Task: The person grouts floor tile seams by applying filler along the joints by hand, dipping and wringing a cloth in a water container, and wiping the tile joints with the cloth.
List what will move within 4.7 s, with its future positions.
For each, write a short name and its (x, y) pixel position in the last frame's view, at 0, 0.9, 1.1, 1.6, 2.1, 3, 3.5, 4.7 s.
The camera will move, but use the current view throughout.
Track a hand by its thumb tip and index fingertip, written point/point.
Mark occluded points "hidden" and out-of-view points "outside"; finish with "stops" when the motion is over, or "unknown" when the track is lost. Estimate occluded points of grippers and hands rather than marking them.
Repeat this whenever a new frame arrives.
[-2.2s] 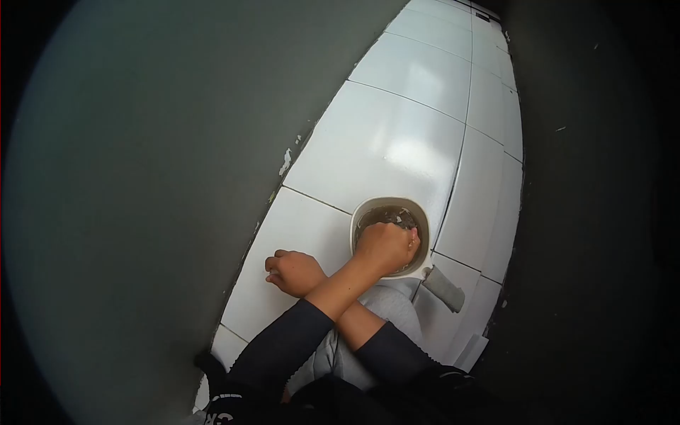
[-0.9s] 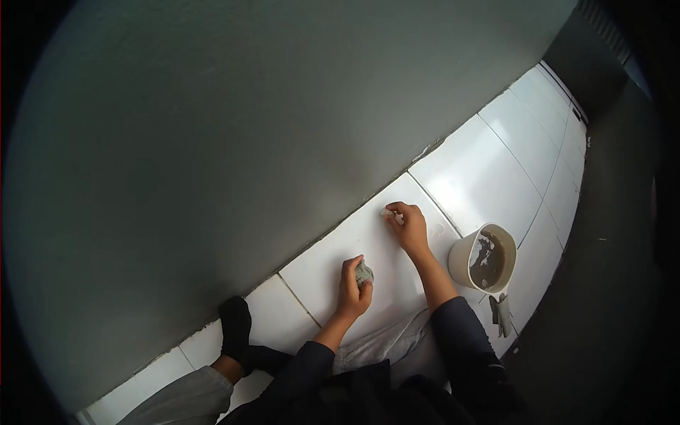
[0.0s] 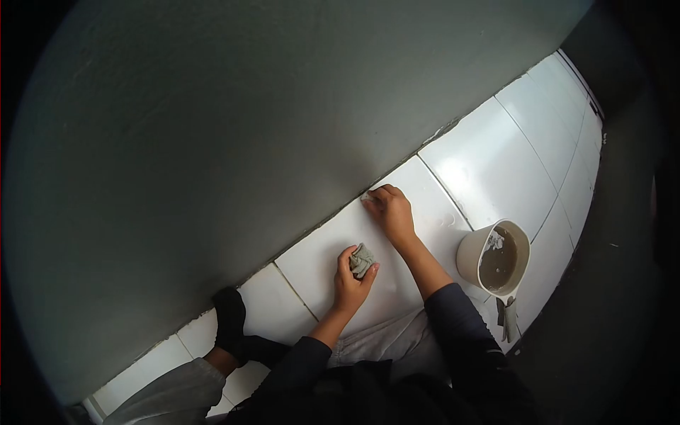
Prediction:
small folded gray pad: (367, 199) (354, 212) (384, 189) (360, 201) (395, 179) (364, 197) (399, 176) (415, 156)
right hand: (371, 201)/(373, 193) (356, 219)/(357, 211) (384, 196)/(385, 189) (364, 206)/(365, 198) (395, 184)/(397, 178) (367, 200)/(370, 193) (398, 182)/(400, 177) (418, 155)/(419, 152)

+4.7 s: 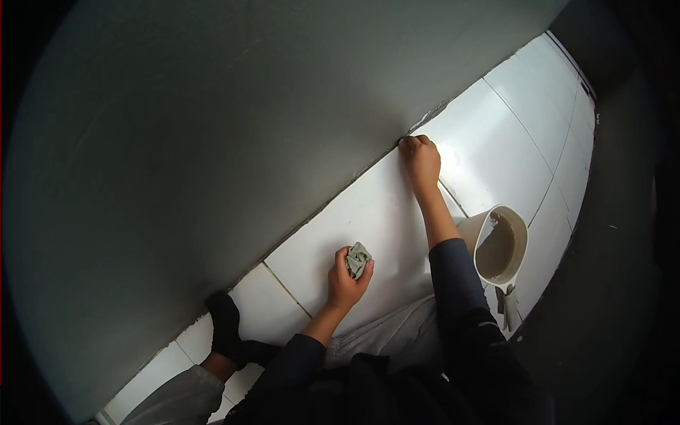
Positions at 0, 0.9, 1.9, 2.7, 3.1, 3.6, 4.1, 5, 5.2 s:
crumpled gray-green cloth: (357, 259) hidden (360, 259) (299, 283) stops
small folded gray pad: (403, 143) (414, 151) (405, 143) (365, 180) (343, 198) (317, 223) (336, 207) (329, 211) (337, 209)
right hand: (405, 142)/(406, 139) (415, 149)/(416, 149) (406, 145)/(407, 140) (365, 181)/(367, 174) (342, 203)/(343, 197) (321, 226)/(322, 221) (336, 211)/(338, 207) stops

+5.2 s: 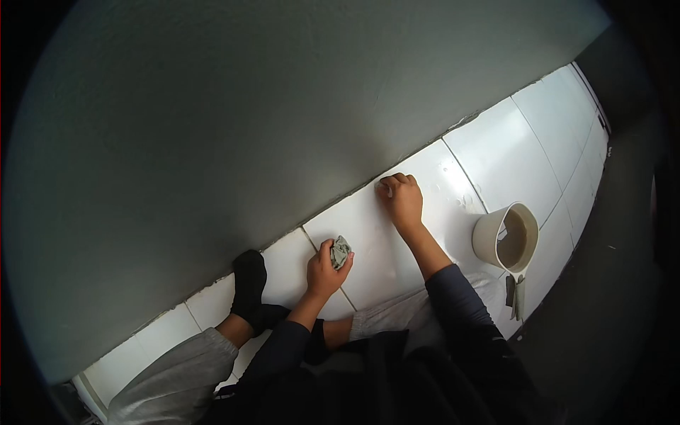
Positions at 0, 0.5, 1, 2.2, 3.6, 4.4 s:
crumpled gray-green cloth: (340, 252) (339, 252) (339, 251) (328, 252) (291, 252) (290, 253)
small folded gray pad: (380, 186) (391, 193) (390, 201) (333, 213) (306, 229) (304, 231)
left hand: (352, 255)/(334, 241) (351, 255)/(333, 241) (351, 254)/(333, 241) (341, 252)/(324, 240) (289, 252)/(295, 247) (287, 250)/(293, 248)
right hand: (382, 191)/(382, 184) (393, 196)/(396, 196) (391, 203)/(393, 203) (341, 217)/(340, 211) (309, 236)/(310, 231) (309, 237)/(312, 238)

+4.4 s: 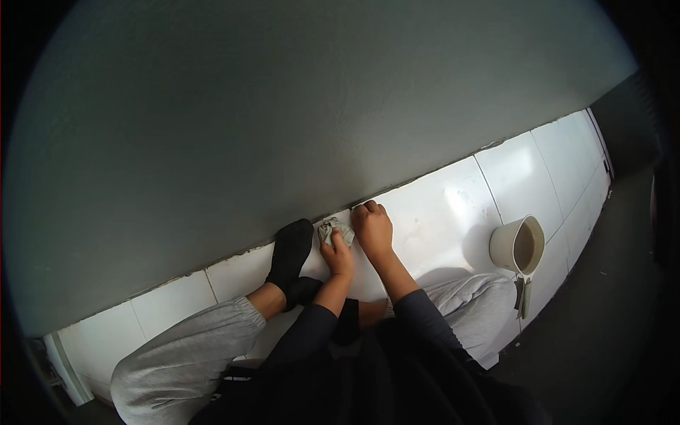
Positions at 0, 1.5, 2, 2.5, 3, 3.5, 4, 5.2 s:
small folded gray pad: (355, 211) (362, 232) (366, 238) (363, 234) (361, 226) (359, 217) (360, 216) (363, 229)
right hand: (358, 217)/(361, 219) (365, 231)/(367, 232) (366, 236)/(369, 237) (364, 232)/(366, 232) (363, 226)/(365, 226) (361, 221)/(364, 221) (362, 222)/(365, 222) (365, 233)/(367, 231)

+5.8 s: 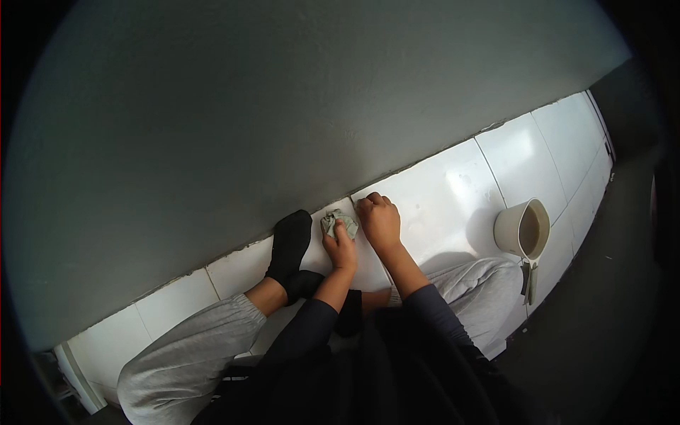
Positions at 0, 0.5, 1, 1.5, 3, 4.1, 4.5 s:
crumpled gray-green cloth: (338, 223) (338, 223) (337, 224) (340, 224) (345, 223) (393, 221) (476, 189)
small folded gray pad: (359, 204) (357, 203) (362, 214) (363, 216) (366, 219) (514, 157) (535, 157)
left hand: (338, 219)/(344, 222) (336, 219)/(342, 220) (335, 220)/(342, 221) (339, 220)/(343, 220) (347, 221)/(348, 220) (396, 225)/(394, 208) (463, 194)/(477, 187)
right hand: (361, 211)/(365, 212) (361, 208)/(361, 207) (364, 219)/(365, 217) (367, 219)/(366, 216) (368, 221)/(369, 220) (514, 159)/(512, 160) (539, 156)/(534, 157)

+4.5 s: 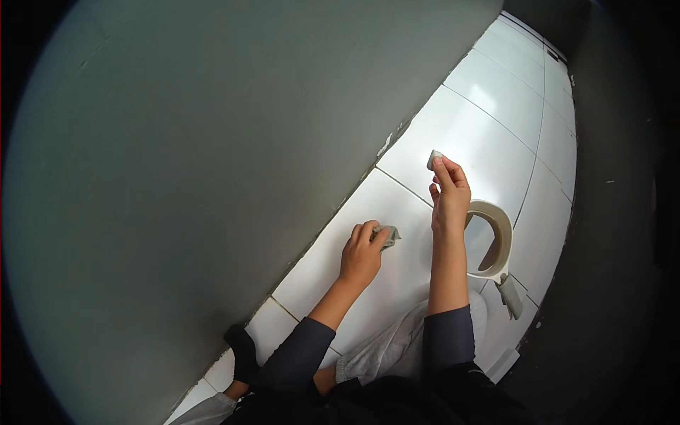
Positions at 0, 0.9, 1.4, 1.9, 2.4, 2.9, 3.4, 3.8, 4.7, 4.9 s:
crumpled gray-green cloth: (386, 235) (374, 173) (347, 210) (316, 251) (289, 283) (288, 303) (302, 317) (294, 309) (380, 182) (365, 201)
small folded gray pad: (435, 159) (417, 163) (410, 167) (382, 186) (358, 204) (343, 210) (337, 211) (348, 203) (394, 169) (393, 171)
left hand: (373, 247)/(385, 232) (379, 193)/(379, 185) (356, 227)/(354, 219) (326, 265)/(324, 261) (302, 293)/(298, 290) (283, 313)/(289, 308) (297, 327)/(303, 323) (296, 316)/(296, 308) (386, 195)/(389, 192) (374, 216)/(376, 210)
right hand: (437, 158)/(437, 158) (418, 162)/(418, 160) (410, 166)/(410, 166) (380, 185)/(383, 183) (353, 206)/(359, 202) (340, 212)/(346, 207) (335, 213)/(338, 208) (345, 205)/(349, 200) (395, 168)/(395, 167) (394, 170)/(394, 169)

